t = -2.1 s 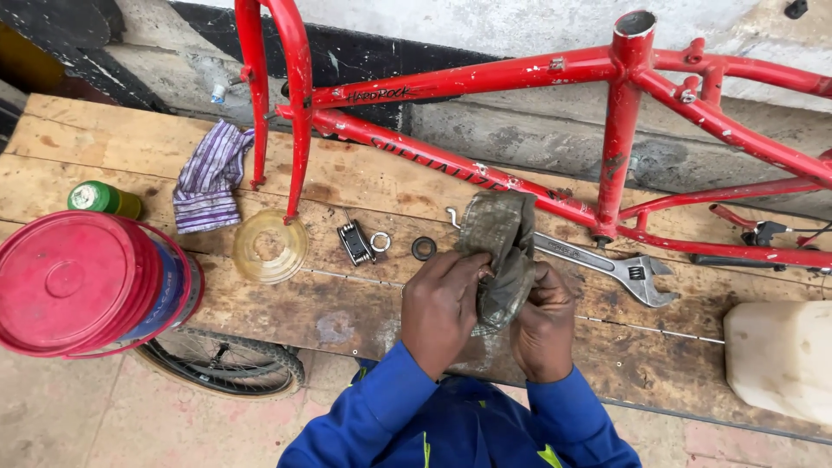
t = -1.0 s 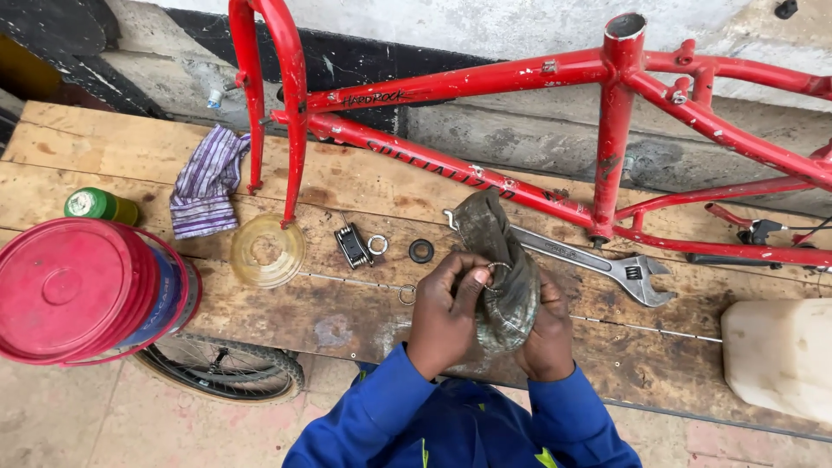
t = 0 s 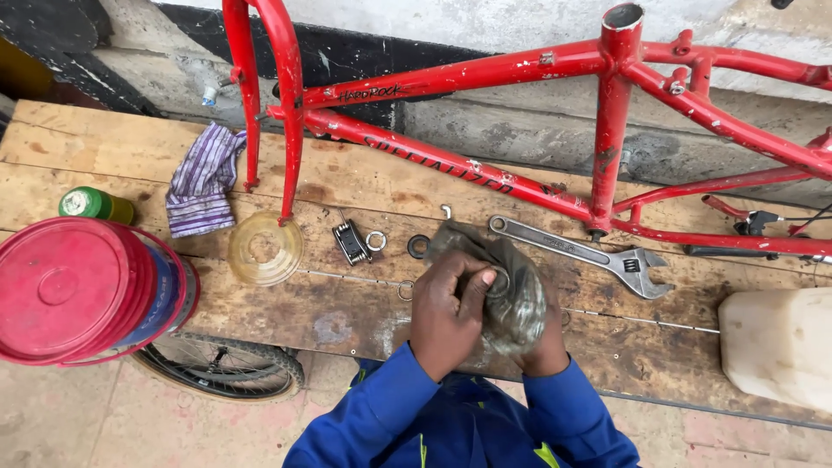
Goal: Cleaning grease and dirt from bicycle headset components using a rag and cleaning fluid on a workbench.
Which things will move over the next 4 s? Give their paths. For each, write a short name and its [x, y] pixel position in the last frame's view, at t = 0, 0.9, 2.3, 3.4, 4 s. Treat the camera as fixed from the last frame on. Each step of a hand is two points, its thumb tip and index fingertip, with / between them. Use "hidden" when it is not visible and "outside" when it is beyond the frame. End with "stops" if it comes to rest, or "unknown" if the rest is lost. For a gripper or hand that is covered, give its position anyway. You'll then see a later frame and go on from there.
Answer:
dirty dark grey-green rag: [501, 283] [508, 262] [526, 257] [525, 272] [524, 284]
left hand: [484, 261]/[488, 272] [478, 261]/[491, 255] [500, 263]/[504, 254] [492, 259]/[494, 265] [492, 254]/[496, 259]
right hand: [502, 280]/[492, 266] [496, 285]/[492, 291] [516, 289]/[520, 278] [510, 268]/[507, 267] [505, 281]/[506, 268]

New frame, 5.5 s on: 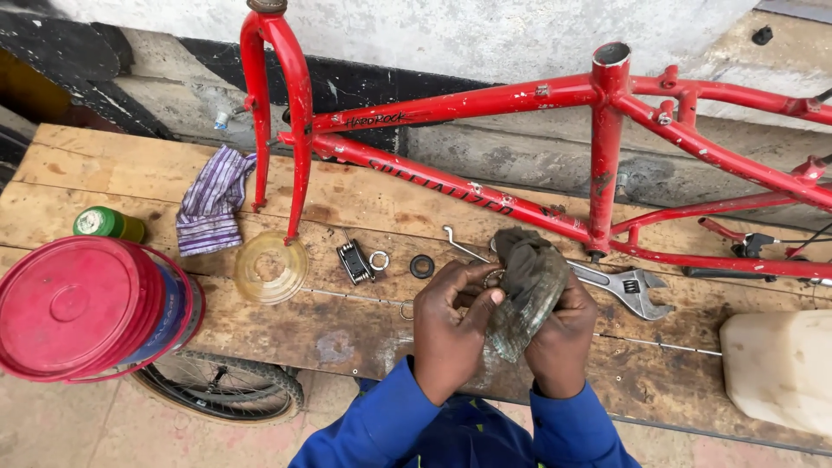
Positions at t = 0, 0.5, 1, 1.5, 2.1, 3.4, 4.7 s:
dirty dark grey-green rag: [528, 289] [524, 295] [518, 298] [516, 283] [516, 282] [530, 266] hidden
thin metal headset ring: [495, 282] [494, 289] [493, 291] [492, 287] [494, 284] [495, 291] [430, 336]
left hand: [501, 287]/[498, 269] [489, 287]/[496, 276] [487, 279]/[493, 277] [481, 279]/[492, 270] [484, 275]/[489, 261] [488, 283]/[490, 279] [431, 330]/[430, 325]
right hand: [506, 284]/[519, 256] [507, 285]/[516, 263] [512, 286]/[514, 284] [506, 283]/[511, 276] [515, 279]/[518, 269] [509, 273]/[510, 289] unknown

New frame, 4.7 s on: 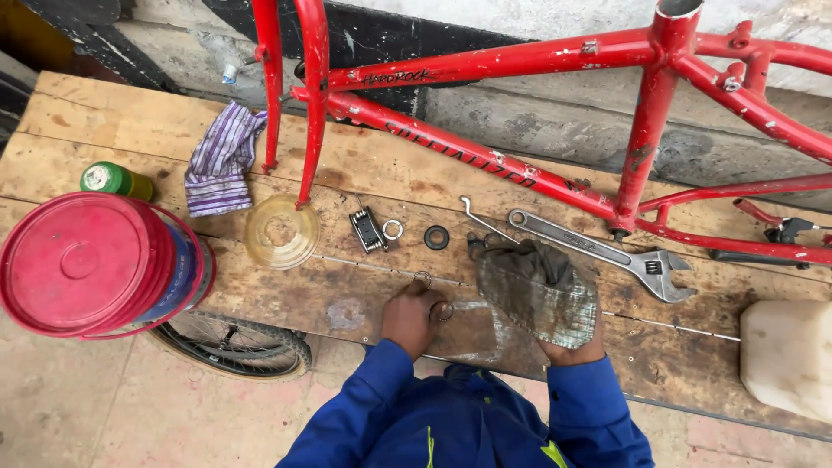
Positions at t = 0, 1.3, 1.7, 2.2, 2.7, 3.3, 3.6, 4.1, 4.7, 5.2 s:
dirty dark grey-green rag: hidden hidden hidden [523, 293] [511, 289] [489, 296] [494, 288] [497, 292] [511, 294] [498, 296]
caged ball bearing ring: [422, 281] [427, 290] [428, 292] hidden hidden hidden hidden hidden [518, 296] [513, 295]
left hand: [443, 305]/[442, 301] [432, 295]/[418, 279] [434, 298]/[420, 281] [496, 258]/[507, 244] [480, 295]/[485, 292] [481, 305]/[484, 302] [484, 303]/[486, 300] [482, 298]/[483, 296] [482, 297]/[483, 295] [470, 280]/[470, 280]

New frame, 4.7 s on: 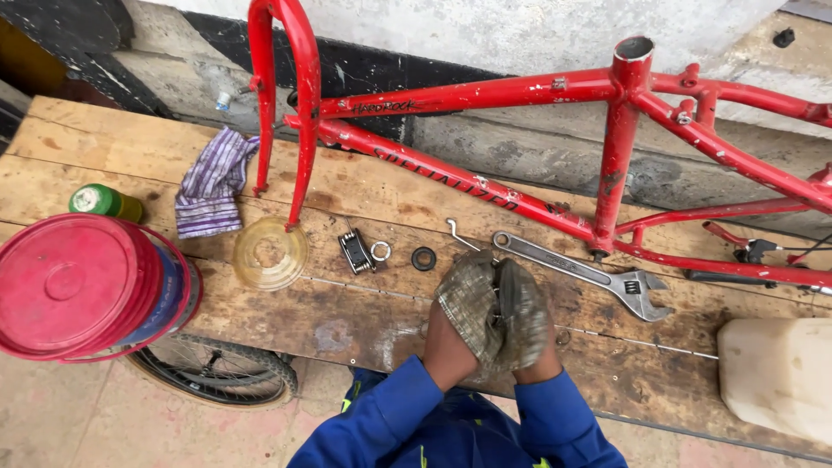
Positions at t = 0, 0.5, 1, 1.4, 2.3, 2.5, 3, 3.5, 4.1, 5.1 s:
dirty dark grey-green rag: [494, 309] [481, 310] [468, 302] [489, 290] [461, 284] [461, 281] [385, 286] [377, 292] stops
purple and white striped cloth: [213, 185] [213, 185] [213, 185] [213, 185] [213, 185] [213, 185] [213, 185] [213, 185] [201, 178] [527, 357]
caged ball bearing ring: [495, 306] [486, 304] [482, 291] [479, 280] [416, 281] [400, 282] [400, 298] [330, 278] hidden [396, 302]
left hand: [467, 313]/[468, 312] [455, 296]/[455, 296] [445, 295]/[445, 295] [401, 262]/[408, 255] [431, 278]/[443, 266] [396, 277]/[400, 266] [393, 294]/[390, 288] [310, 271]/[304, 265] [232, 233]/[226, 232] [531, 358]/[533, 332]
right hand: [512, 284]/[499, 304] [495, 290]/[489, 296] [498, 290]/[481, 289] [496, 287]/[495, 296] [457, 276]/[454, 282] [457, 278]/[457, 273] [428, 303]/[426, 294] [343, 273]/[344, 267] [223, 209]/[224, 205] [540, 292]/[543, 335]

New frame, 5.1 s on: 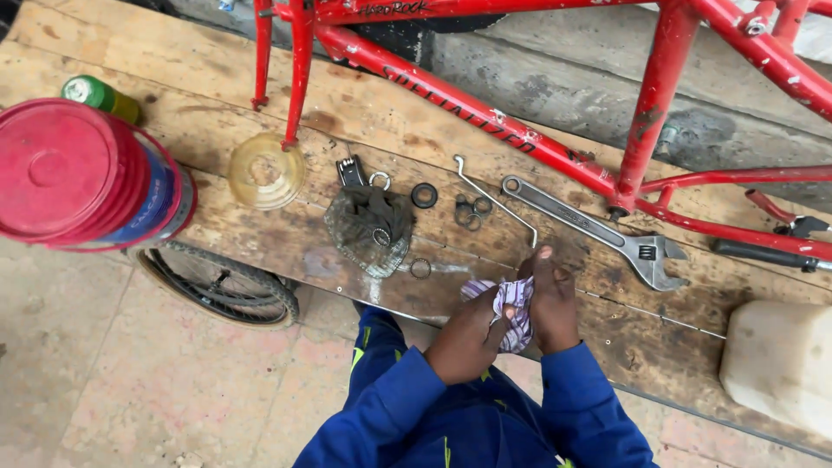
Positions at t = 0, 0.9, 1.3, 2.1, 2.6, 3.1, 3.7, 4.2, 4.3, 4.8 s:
purple and white striped cloth: [510, 309] [475, 284] [473, 255] [466, 266] [472, 291] [471, 286] [461, 263] [470, 245] [462, 252] [478, 269]
thin metal headset ring: [420, 268] hidden hidden hidden hidden [425, 255] [440, 232] [436, 218] stops
left hand: [512, 310]/[524, 287] [441, 280]/[427, 260] [437, 275]/[422, 258] [427, 269]/[423, 264] [434, 276]/[415, 263] [438, 255]/[426, 261] [451, 223]/[439, 235] [445, 205]/[434, 218] [438, 199]/[430, 213] [448, 209]/[431, 214]
right hand: [542, 248]/[535, 292] [473, 254]/[481, 249] [513, 235]/[510, 241] [489, 249]/[506, 255] [499, 242]/[534, 271] [500, 243]/[511, 242] [482, 266]/[495, 266] [487, 259]/[483, 273] [471, 285]/[491, 291] [521, 260]/[497, 252]

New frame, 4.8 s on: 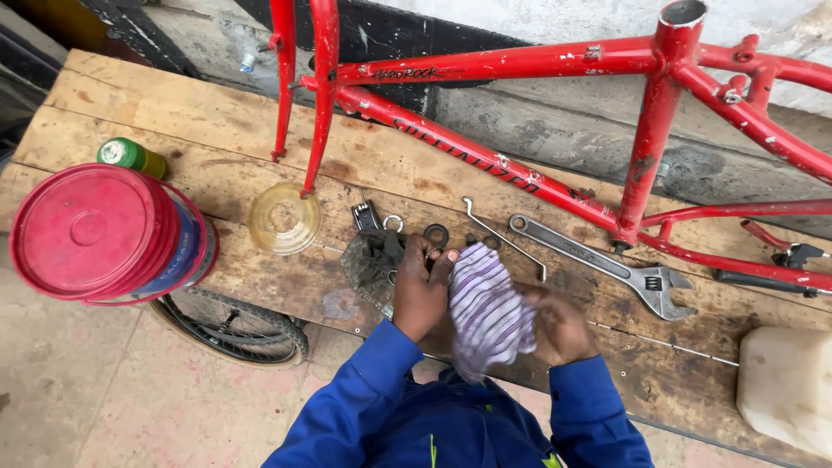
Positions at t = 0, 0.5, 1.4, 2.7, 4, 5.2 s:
purple and white striped cloth: [486, 308] [482, 291] [504, 339] [527, 319] [511, 325] [513, 308]
thin metal headset ring: [438, 263] [427, 249] [501, 303] hidden hidden hidden
left hand: [450, 251]/[435, 257] [441, 234]/[439, 251] [486, 255]/[504, 226] [500, 283]/[482, 313] [484, 260]/[488, 293] [484, 260]/[481, 285]
right hand: [526, 296]/[502, 290] [511, 311]/[506, 294] [517, 294]/[512, 288] [523, 285]/[513, 302] [523, 305]/[513, 285] [511, 303]/[504, 284]

